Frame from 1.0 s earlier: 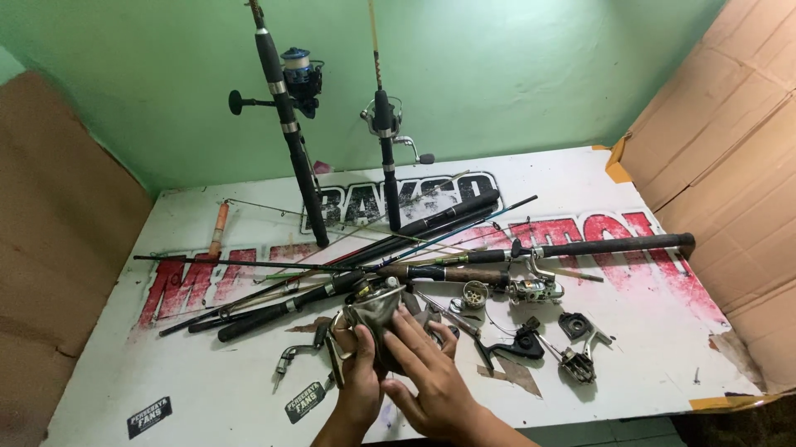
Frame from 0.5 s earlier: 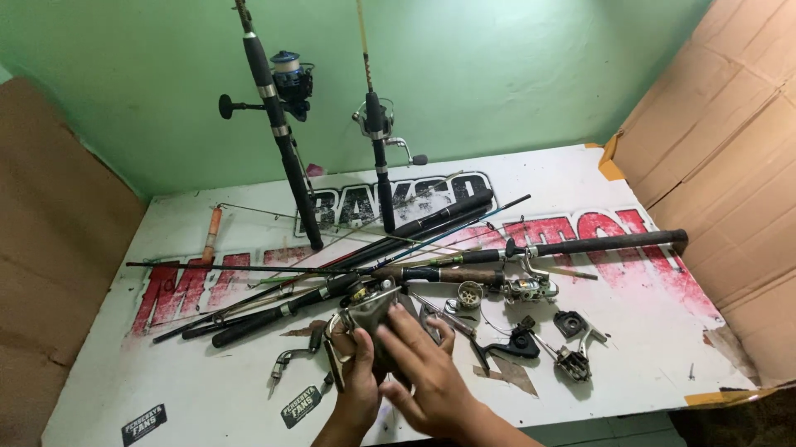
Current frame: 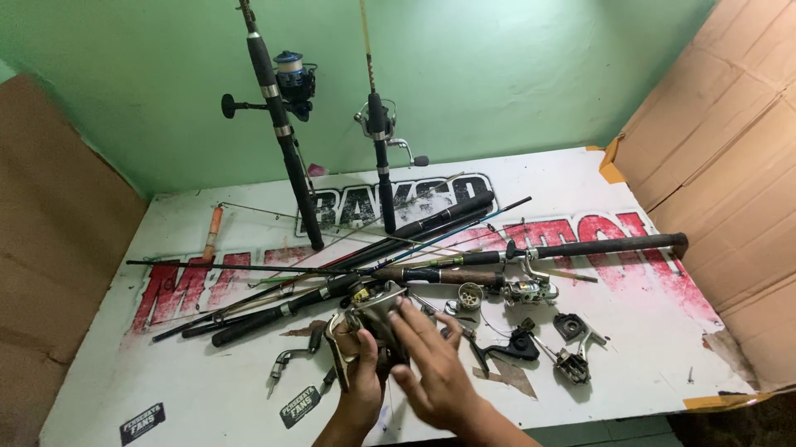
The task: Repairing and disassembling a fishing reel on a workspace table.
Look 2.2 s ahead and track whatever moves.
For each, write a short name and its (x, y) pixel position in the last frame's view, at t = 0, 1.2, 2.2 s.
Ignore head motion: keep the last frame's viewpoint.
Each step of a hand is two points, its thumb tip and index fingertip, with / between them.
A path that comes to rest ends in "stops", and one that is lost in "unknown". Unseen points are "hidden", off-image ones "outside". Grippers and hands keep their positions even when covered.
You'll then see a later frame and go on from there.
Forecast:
left hand: (360, 338)/(366, 316) (342, 322)/(375, 313) (358, 326)/(364, 308)
right hand: (400, 365)/(389, 313) (375, 370)/(374, 323) (397, 346)/(396, 305)

